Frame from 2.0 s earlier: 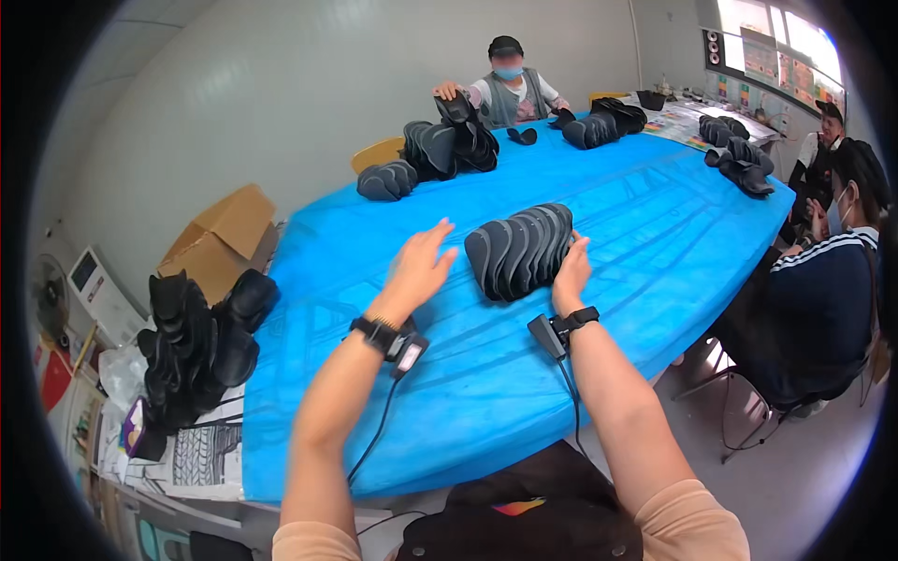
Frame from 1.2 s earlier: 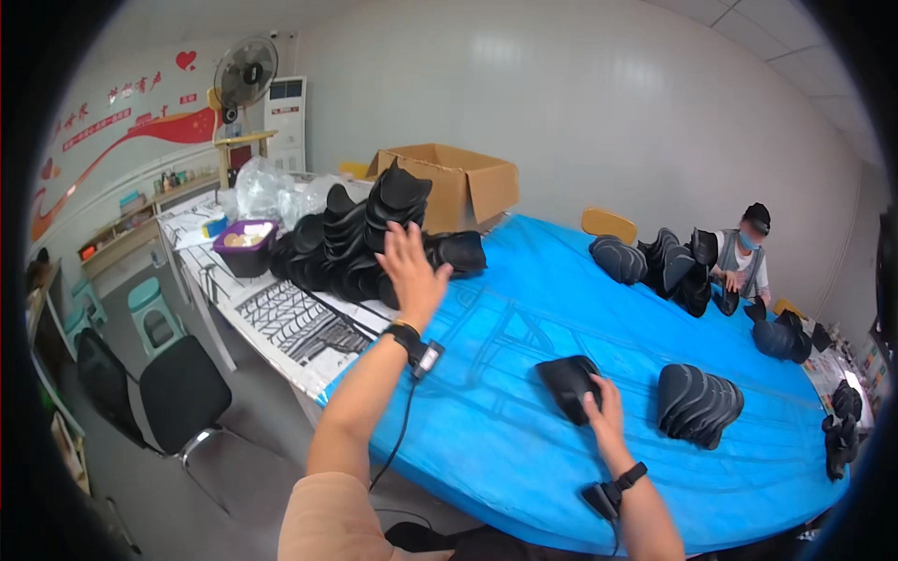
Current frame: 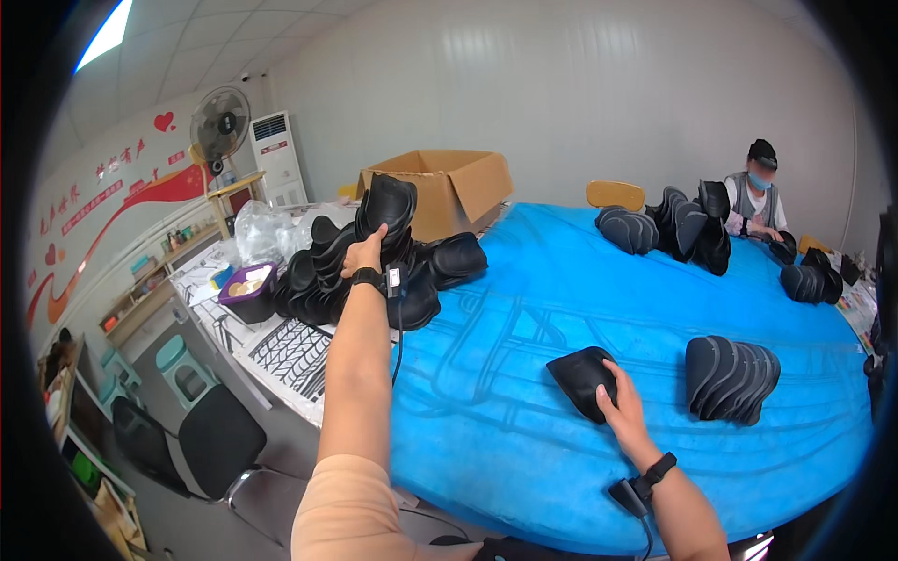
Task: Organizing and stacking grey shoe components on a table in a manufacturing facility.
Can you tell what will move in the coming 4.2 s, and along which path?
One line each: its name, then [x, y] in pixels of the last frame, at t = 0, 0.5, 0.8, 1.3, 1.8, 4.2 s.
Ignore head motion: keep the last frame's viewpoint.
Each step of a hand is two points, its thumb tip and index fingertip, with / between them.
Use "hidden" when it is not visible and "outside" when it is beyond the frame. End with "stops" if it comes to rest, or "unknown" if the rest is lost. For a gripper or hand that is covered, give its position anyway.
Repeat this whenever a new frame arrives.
bunch of nested black and grey shoe components: [387, 213] [384, 213] [368, 218] [429, 262] [515, 298] hidden
left hand: [385, 225]/[362, 248] [381, 232]/[354, 245] [374, 243]/[359, 260] [419, 280]/[421, 274] [487, 302]/[484, 316] [403, 470]/[408, 463]
right hand: [598, 387]/[606, 361] [613, 379]/[608, 361] [611, 376]/[608, 359] [609, 377]/[625, 350] [460, 509]/[428, 479] [479, 498]/[431, 464]

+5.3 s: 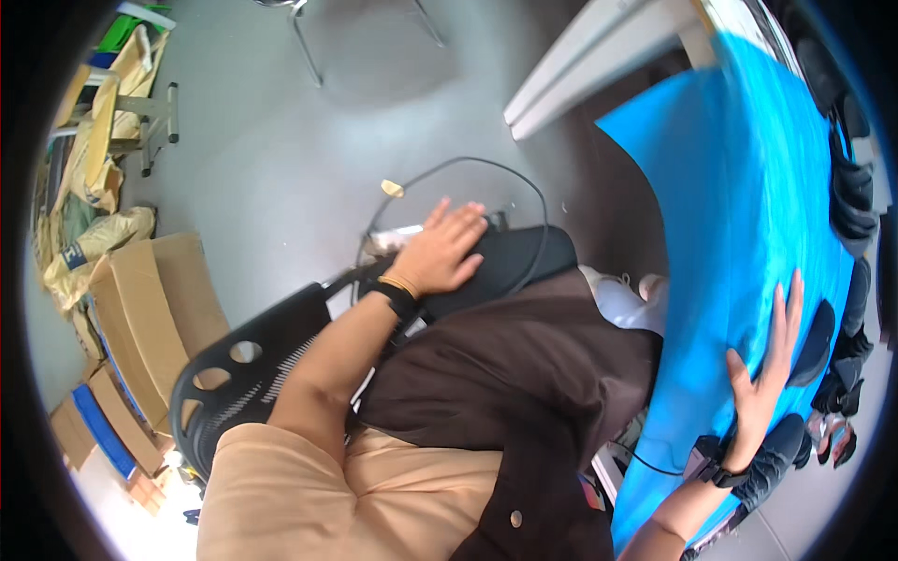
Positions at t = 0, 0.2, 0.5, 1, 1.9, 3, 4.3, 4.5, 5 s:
left hand: [473, 258]/[480, 219] [483, 266]/[486, 230] [485, 254]/[483, 219] [496, 241]/[483, 223] [499, 235]/[486, 225] [496, 233]/[482, 225] [603, 189]/[604, 184] [618, 197]/[621, 195] [669, 197]/[668, 189]
right hand: [731, 346]/[777, 281] [737, 308]/[776, 255] [755, 244]/[774, 166] [777, 240]/[797, 208] [832, 236]/[826, 204] [696, 252]/[708, 237] [771, 181]/[739, 143] [815, 232]/[793, 162] [786, 134]/[764, 87]

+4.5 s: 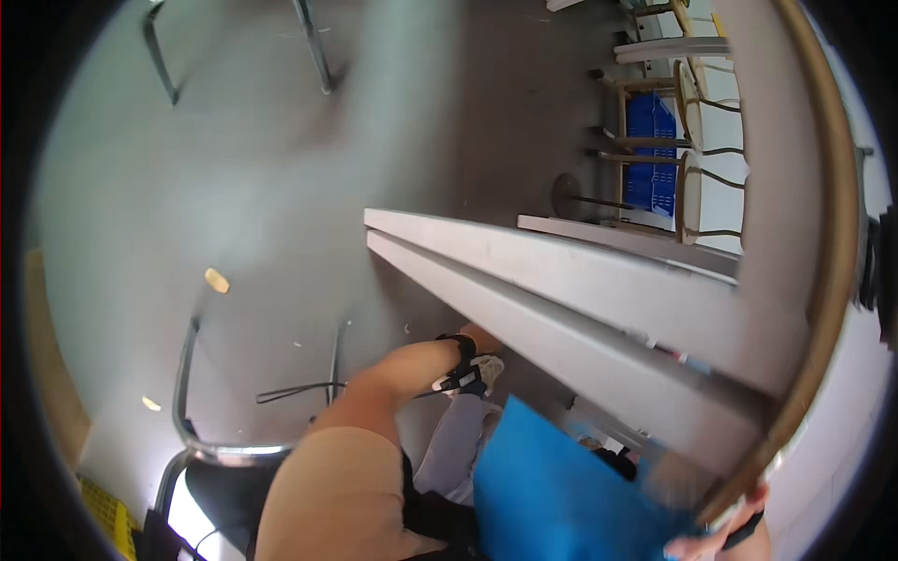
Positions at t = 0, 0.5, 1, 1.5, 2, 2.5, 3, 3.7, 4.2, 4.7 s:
curved black and grey shoe component: [543, 281] [543, 281] [543, 281] [549, 277] [542, 283] [548, 307] hidden hidden [408, 397] hidden
left hand: [475, 337]/[479, 332] [530, 314]/[531, 304] [549, 307]/[552, 303] [546, 305]/[550, 302] [544, 312]/[545, 309] [553, 341]/[555, 337] [513, 346]/[516, 336] [393, 402]/[407, 393] [381, 413]/[400, 406] [391, 403]/[395, 396]
right hand: [680, 517]/[696, 465] [707, 415]/[716, 348] [733, 322]/[747, 252] [748, 336]/[778, 272] [745, 292]/[779, 234] [739, 341]/[766, 289] [738, 391]/[772, 311] [724, 260]/[743, 202] outside/[681, 544] outside

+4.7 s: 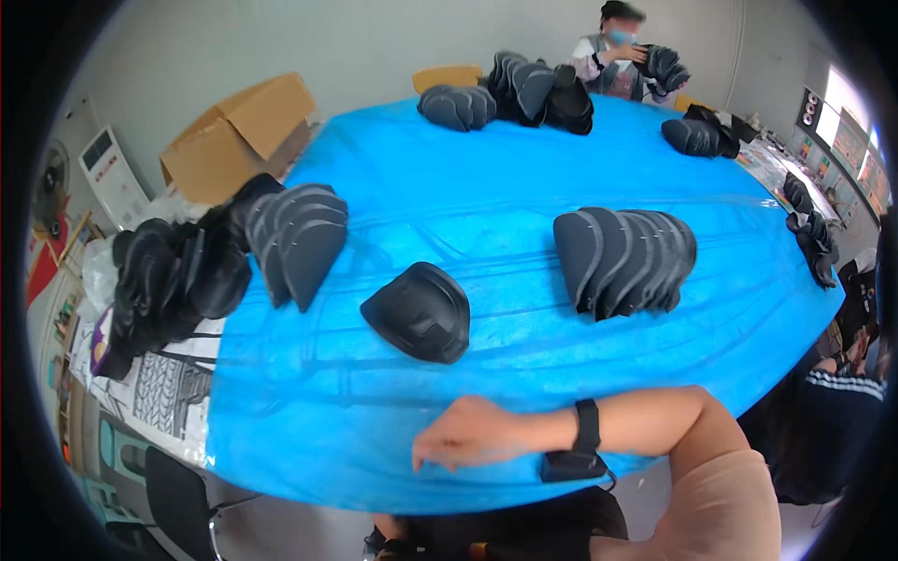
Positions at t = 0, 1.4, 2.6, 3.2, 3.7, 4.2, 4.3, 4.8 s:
curved black and grey shoe component: [420, 311] [420, 311] [420, 311] [420, 311] [420, 311] [417, 371] [426, 410] [449, 400]
curved black and grey shoe component: hidden [350, 558] [426, 288] [421, 273] [428, 262] [508, 325] [484, 336] [470, 361]
left hand: [396, 496]/[399, 490] [274, 558]/[290, 554] [381, 310]/[388, 289] [394, 315]/[376, 276] [372, 314]/[354, 271] [410, 331]/[406, 289] [426, 336]/[422, 300] [445, 364]/[439, 336]
right hand: [419, 453]/[423, 464] [436, 377]/[438, 397] [463, 330]/[442, 313] [495, 291]/[467, 291] [526, 263]/[484, 254] [528, 260]/[492, 268] [518, 268]/[483, 283] [496, 295]/[477, 316]

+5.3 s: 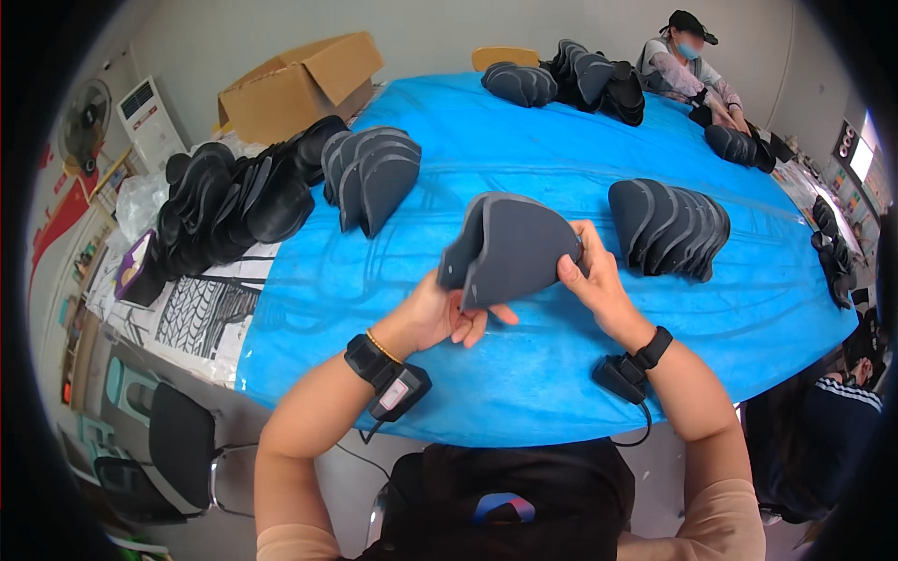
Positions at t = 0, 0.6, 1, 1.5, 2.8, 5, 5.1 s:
curved black and grey shoe component: [519, 252] [511, 234] [526, 233] [549, 220] [524, 216] hidden hidden
curved grey shoe component: hidden hidden [384, 181] [384, 185] [509, 265] [548, 217] [551, 216]
small bunch of grey shoe components: hidden hidden hidden hidden [395, 185] [390, 173] [426, 173]
left hand: [472, 268]/[511, 271] [455, 241]/[461, 222] [436, 208]/[396, 181] [349, 186]/[350, 196] [504, 270]/[462, 226] [334, 180]/[357, 175] [362, 190]/[388, 182]
right hand: [556, 261]/[553, 237] [552, 273]/[554, 232] [564, 248]/[570, 276] [585, 227]/[582, 259] [549, 252]/[539, 246] [608, 224]/[568, 227] [605, 225]/[565, 226]

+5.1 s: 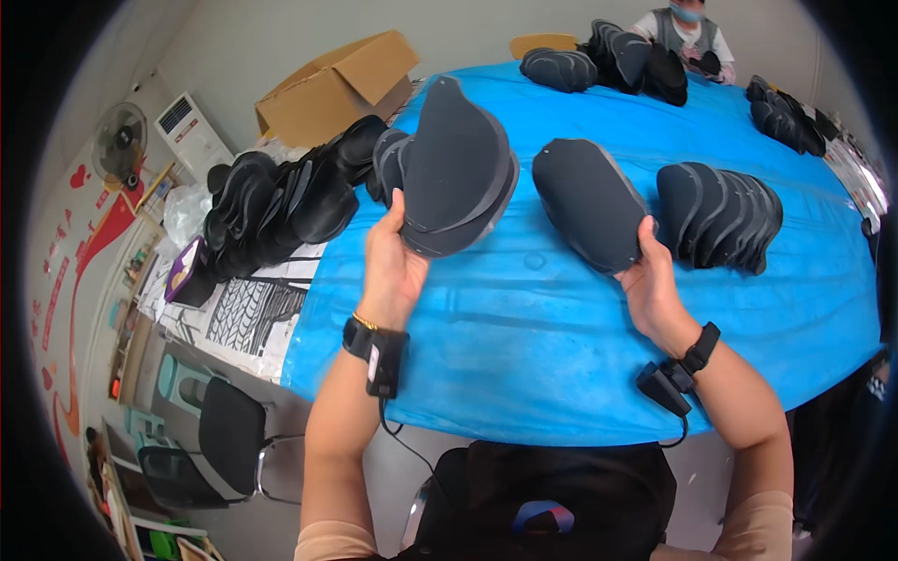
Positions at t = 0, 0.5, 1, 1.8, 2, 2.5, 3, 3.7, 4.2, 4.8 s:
curved black and grey shoe component: hidden [613, 196] [604, 162] [585, 189] [584, 191] [574, 188] [573, 186] [583, 189] [600, 229] hidden
curved grey shoe component: [589, 205] [577, 195] [564, 185] [547, 204] [547, 202] [535, 200] [534, 199] [541, 217] [551, 221] hidden
small bunch of grey shoe components: [455, 168] [555, 222] [549, 258] [520, 241] [517, 239] [511, 245] [509, 252] [527, 273] [515, 268] [535, 299]
left hand: [392, 190]/[419, 179] [506, 240]/[531, 236] [549, 256]/[551, 249] [515, 237]/[519, 279] [448, 202]/[444, 228] [465, 175]/[430, 164] [418, 180]/[413, 177] [509, 212]/[490, 229] [452, 166]/[469, 198] [541, 246]/[539, 211]
right hand: [647, 213]/[607, 215] [635, 220]/[592, 222] [622, 229]/[587, 248] [549, 296]/[568, 238] [553, 284]/[577, 230] [551, 280]/[566, 227] [582, 233]/[572, 255] [581, 240]/[583, 261] [592, 279]/[582, 253] [637, 225]/[618, 198]

